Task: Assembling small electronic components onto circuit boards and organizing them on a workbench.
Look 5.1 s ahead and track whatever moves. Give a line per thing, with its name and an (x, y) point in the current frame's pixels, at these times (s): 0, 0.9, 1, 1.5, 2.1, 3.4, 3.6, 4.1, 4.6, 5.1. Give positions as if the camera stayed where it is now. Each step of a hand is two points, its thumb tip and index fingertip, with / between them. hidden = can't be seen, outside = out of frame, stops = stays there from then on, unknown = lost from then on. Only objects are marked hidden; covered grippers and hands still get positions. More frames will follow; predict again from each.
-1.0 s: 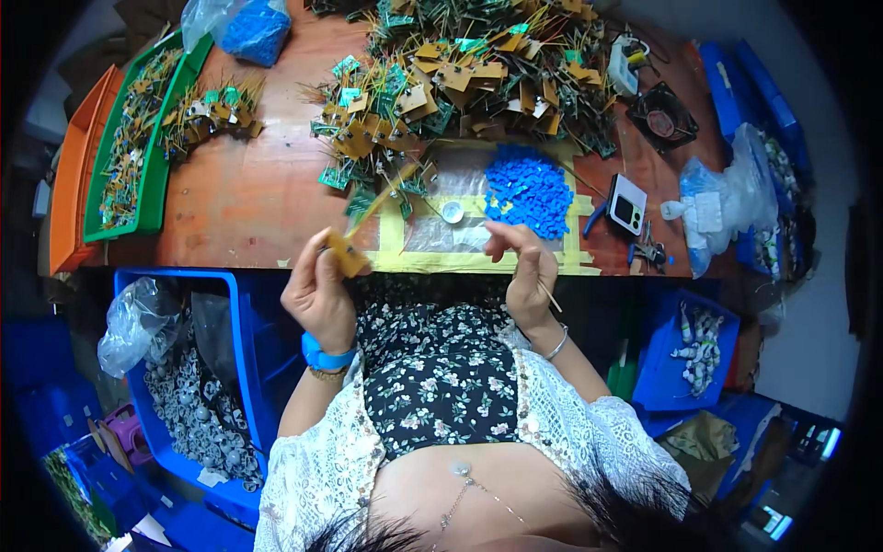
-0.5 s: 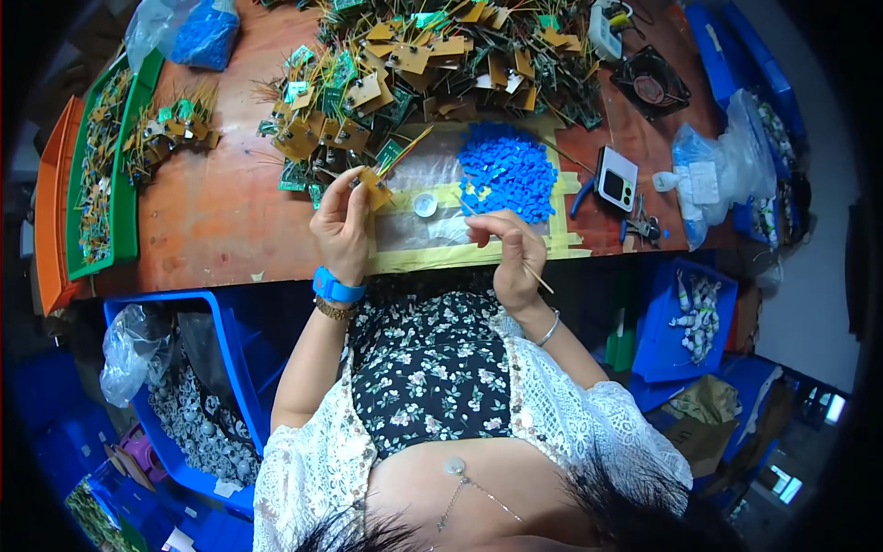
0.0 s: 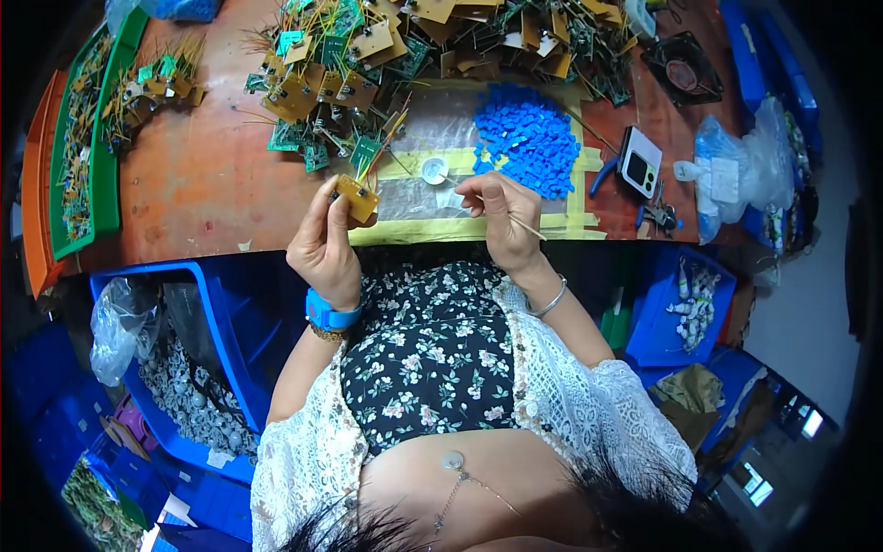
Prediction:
tan circuit board with wired green board: (356, 200) (403, 206) (405, 206) (400, 201) (408, 204) (415, 235) (345, 239) (284, 229) (226, 221) (226, 221)
tan circuit board with wired green board: hidden hidden hidden hidden hidden hidden hidden hidden (341, 188) (289, 213)
thin wooden stick: (499, 208) (475, 234) (474, 236) (522, 158) (487, 237) (451, 226) (481, 215) (483, 205) (490, 206) (493, 210)
small blue plastic cap: hidden hidden hidden hidden (423, 195) hidden hidden hidden (216, 224) (216, 224)
left hand: (344, 200)/(337, 176) (399, 220)/(392, 185) (401, 221)/(394, 185) (398, 219)/(388, 183) (408, 217)/(399, 180) (406, 217)/(414, 196) (325, 234)/(328, 213) (285, 184)/(282, 150) (334, 190)/(325, 171) (282, 217)/(258, 197)
right hand: (490, 182)/(465, 193) (469, 212)/(429, 221) (464, 215)/(429, 221) (489, 172)/(493, 156) (444, 197)/(445, 184) (426, 218)/(419, 207) (440, 212)/(438, 198) (448, 201)/(444, 186) (486, 183)/(456, 184) (485, 185)/(467, 196)

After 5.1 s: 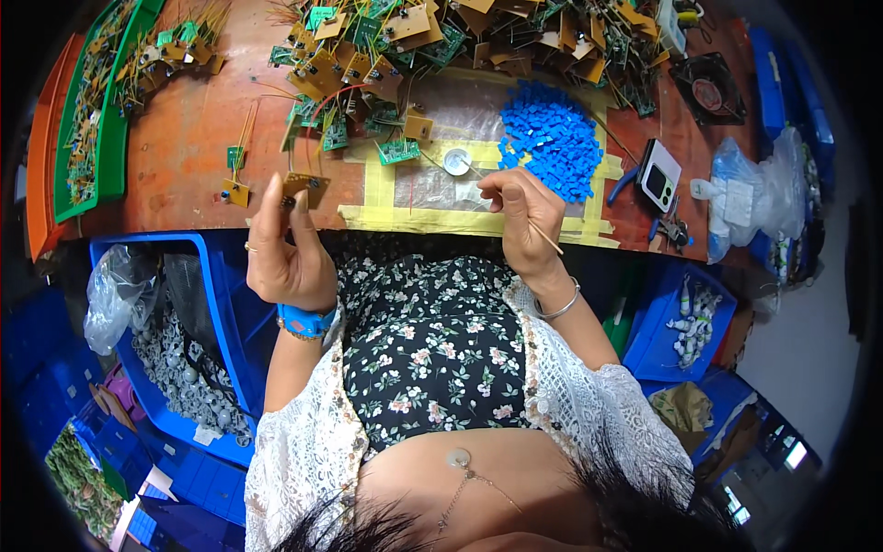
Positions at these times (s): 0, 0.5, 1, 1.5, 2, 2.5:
tan circuit board with wired green board: (304, 190) (409, 200) (403, 197) (384, 188) (406, 189) (420, 197)
thin wooden stick: (513, 207) (480, 232) (468, 243) (526, 154) (514, 152) (466, 203)
left hand: (294, 194)/(272, 171) (401, 216)/(392, 179) (402, 216)/(393, 174) (380, 208)/(360, 165) (401, 209)/(389, 165) (420, 211)/(417, 169)
right hand: (509, 181)/(487, 190) (497, 220)/(444, 224) (448, 240)/(440, 228) (503, 150)/(512, 131) (497, 148)/(499, 138) (440, 194)/(433, 177)

